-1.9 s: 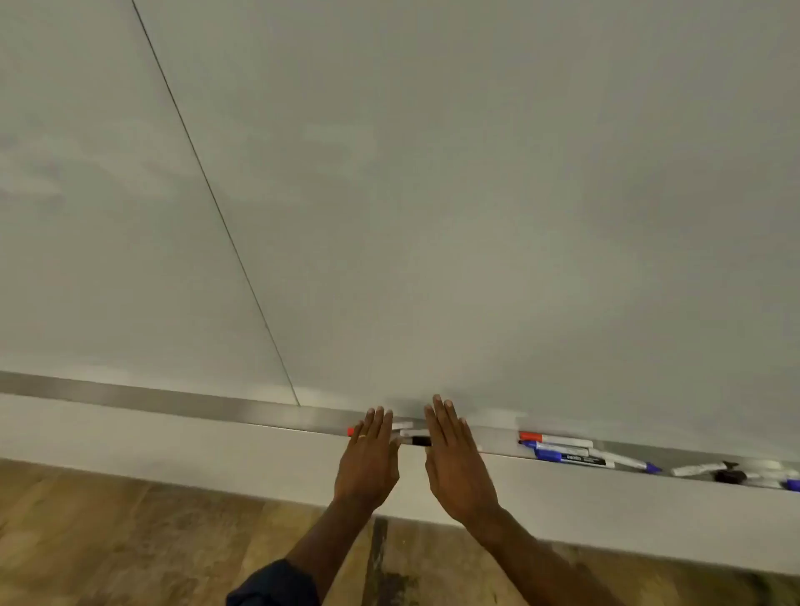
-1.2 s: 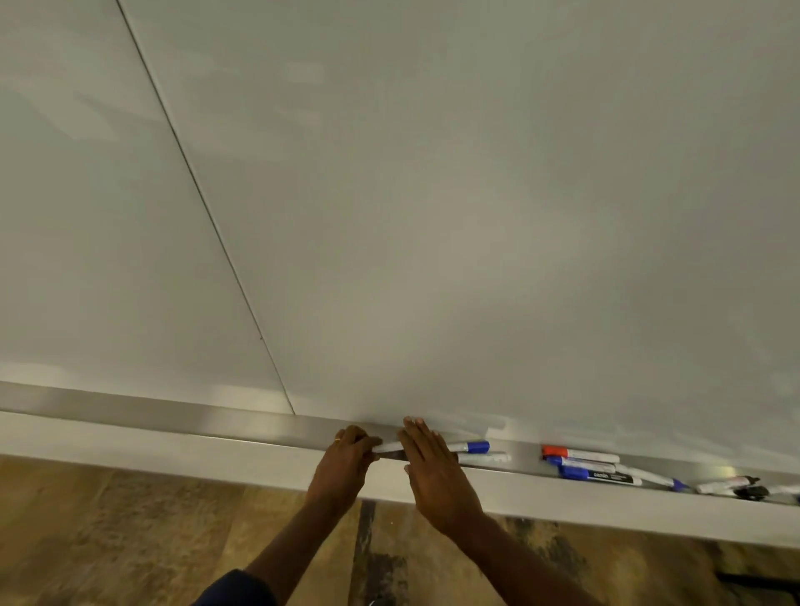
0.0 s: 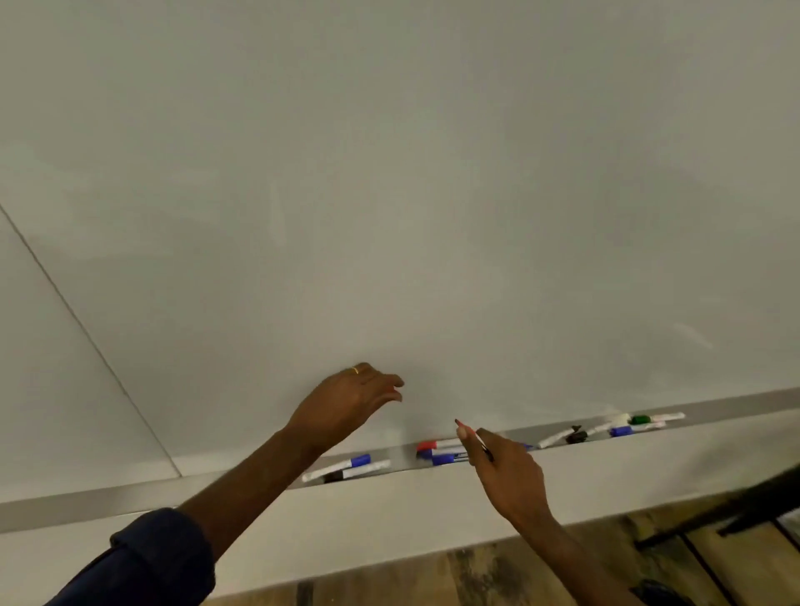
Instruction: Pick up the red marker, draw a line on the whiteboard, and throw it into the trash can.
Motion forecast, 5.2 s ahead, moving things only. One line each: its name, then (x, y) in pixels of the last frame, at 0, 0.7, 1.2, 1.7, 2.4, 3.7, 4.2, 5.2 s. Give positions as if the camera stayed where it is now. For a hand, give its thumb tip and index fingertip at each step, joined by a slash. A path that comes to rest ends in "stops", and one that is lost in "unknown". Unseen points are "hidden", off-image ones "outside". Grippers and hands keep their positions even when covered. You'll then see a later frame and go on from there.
white marker with red cap: (481, 445) (658, 353) (659, 61) (640, 219) (619, 274) (694, 228) (695, 296) outside
left hand: (402, 393)/(405, 380) (549, 44)/(563, 0) (547, 34)/outside (536, 38)/outside (552, 53)/outside (690, 199)/(685, 165) (730, 279)/(731, 254) (783, 550)/(782, 546)
right hand: (469, 435)/(472, 449) (643, 332)/(648, 323) (662, 2)/outside (636, 165)/(646, 162) (661, 202)/(666, 198) outside/(787, 170) (780, 266)/outside outside

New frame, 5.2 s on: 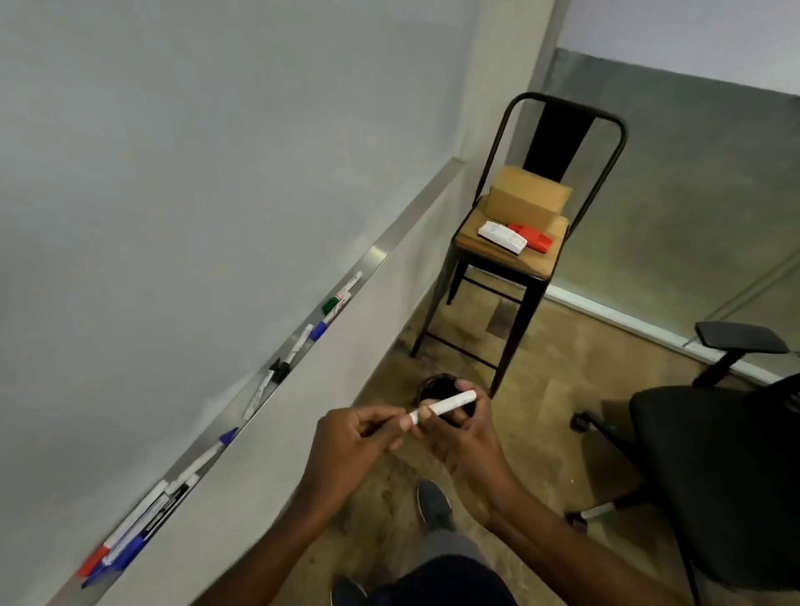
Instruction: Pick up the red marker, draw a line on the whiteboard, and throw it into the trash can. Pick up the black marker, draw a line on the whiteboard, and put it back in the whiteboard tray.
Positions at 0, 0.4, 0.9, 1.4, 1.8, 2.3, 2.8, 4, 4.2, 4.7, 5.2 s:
white marker with red cap: (438, 409) (465, 435) (458, 419) (443, 414) (443, 414) (443, 414) hidden hidden hidden hidden hidden
left hand: (412, 419)/(412, 412) (459, 384)/(457, 379) (470, 351)/(461, 350) (454, 358)/(446, 358) (424, 374)/(407, 366) (347, 458)/(321, 440) outside outside outside outside outside
right hand: (430, 409)/(452, 380) (493, 389)/(497, 384) (496, 361)/(501, 367) (497, 372)/(494, 373) (451, 377)/(453, 356) (373, 440)/(372, 409) (198, 576)/(188, 521) outside outside outside outside

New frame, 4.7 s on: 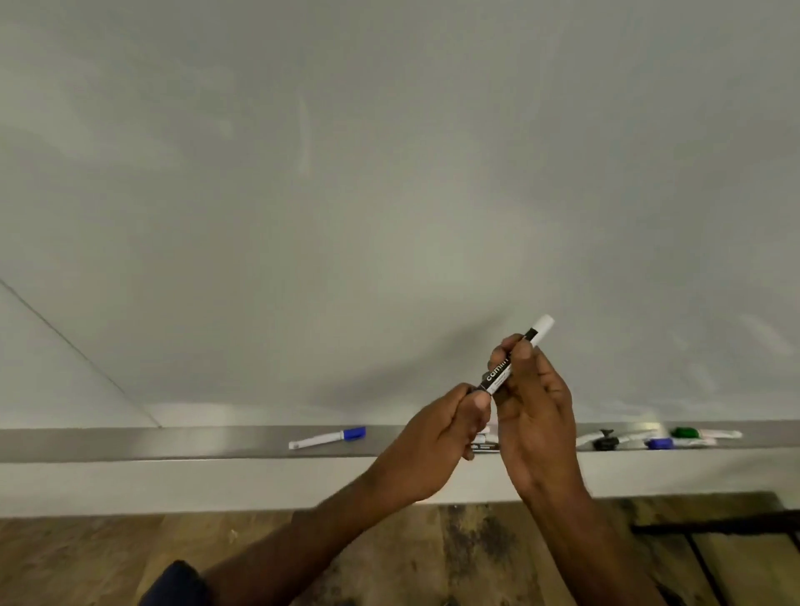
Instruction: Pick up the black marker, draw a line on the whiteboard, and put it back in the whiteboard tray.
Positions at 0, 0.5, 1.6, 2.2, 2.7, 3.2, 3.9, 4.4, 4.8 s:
black Camlin marker: (510, 359) outside outside outside outside outside outside (783, 307) (674, 326)
left hand: (483, 392)/(484, 424) (674, 263)/(685, 224) outside outside outside outside (794, 273)/outside (695, 309)/(681, 292) (617, 346)/(610, 330)
right hand: (520, 351)/(496, 346) outside outside outside outside outside outside outside (726, 330)/(688, 315)

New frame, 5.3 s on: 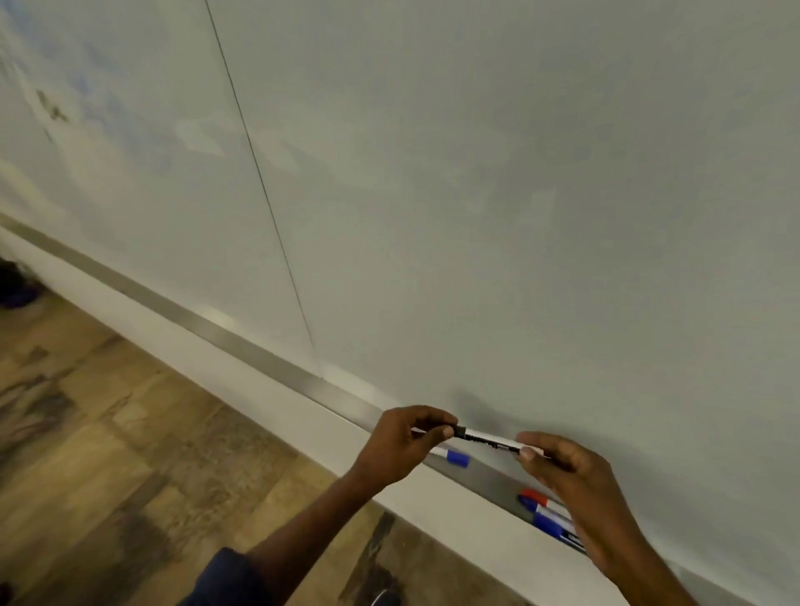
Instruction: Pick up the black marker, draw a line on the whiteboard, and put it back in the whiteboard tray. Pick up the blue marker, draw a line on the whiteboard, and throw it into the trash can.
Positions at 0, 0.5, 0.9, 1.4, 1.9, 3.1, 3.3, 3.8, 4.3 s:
black Camlin marker: (485, 440) (368, 419) (358, 420) (372, 429) (377, 430) hidden hidden hidden hidden
white marker with blue cap: (440, 452) (440, 452) (440, 452) (440, 452) (435, 437) outside hidden hidden hidden
left hand: (443, 427)/(449, 421) (346, 410)/(352, 405) (336, 406)/(346, 406) (349, 414)/(360, 413) (366, 417)/(373, 411) outside unknown
right hand: (516, 457)/(511, 445) (392, 435)/(386, 427) (380, 429)/(376, 419) (411, 447)/(403, 436) (427, 440)/(426, 426) outside unknown

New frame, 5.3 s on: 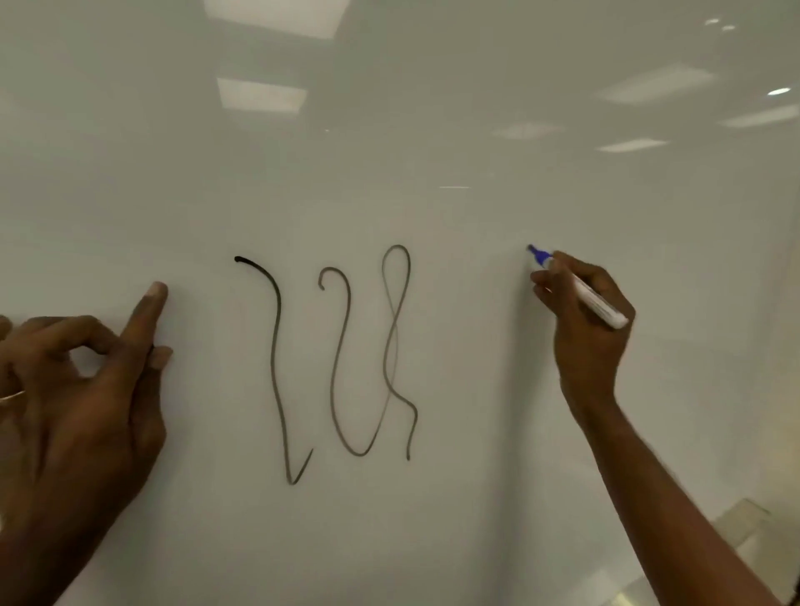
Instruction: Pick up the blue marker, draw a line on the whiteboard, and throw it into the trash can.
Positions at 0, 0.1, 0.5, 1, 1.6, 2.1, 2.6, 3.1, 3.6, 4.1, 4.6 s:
white marker with blue cap: (578, 287) (580, 330) (543, 461) (504, 552) outside outside outside outside outside stops
left hand: (167, 361)/(161, 306) (162, 357)/(164, 302) (166, 365)/(149, 308) (354, 581)/(350, 536) outside outside outside outside outside outside outside
right hand: (553, 275)/(549, 270) (547, 333)/(543, 327) (519, 453)/(515, 444) outside/(445, 544) outside outside outside outside outside outside outside

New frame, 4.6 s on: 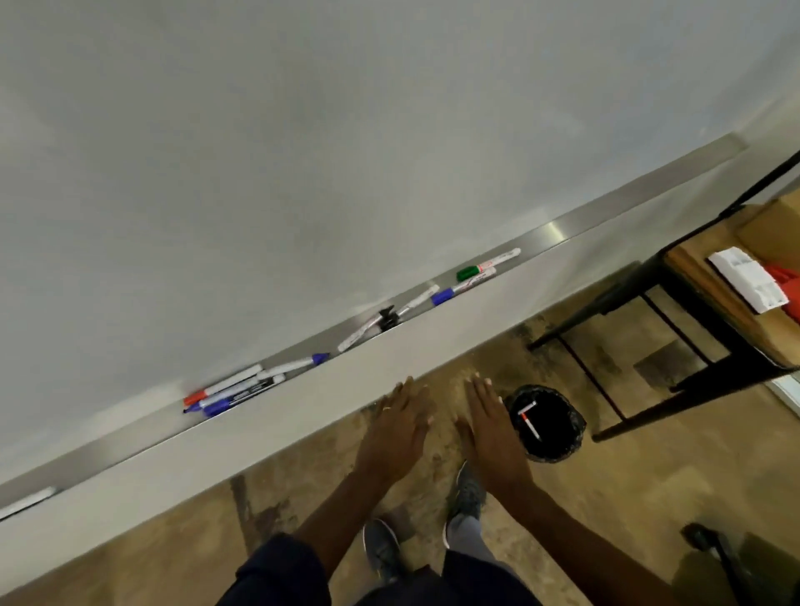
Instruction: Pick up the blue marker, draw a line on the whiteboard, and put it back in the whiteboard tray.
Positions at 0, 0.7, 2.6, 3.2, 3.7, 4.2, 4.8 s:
blue Camlin marker with black label: (244, 395) (244, 395) (136, 347) hidden hidden hidden hidden
left hand: (429, 412)/(424, 385) (223, 443)/(204, 412) outside unknown
right hand: (456, 414)/(469, 382) (259, 437)/(252, 396) (101, 406)/(119, 379) unknown

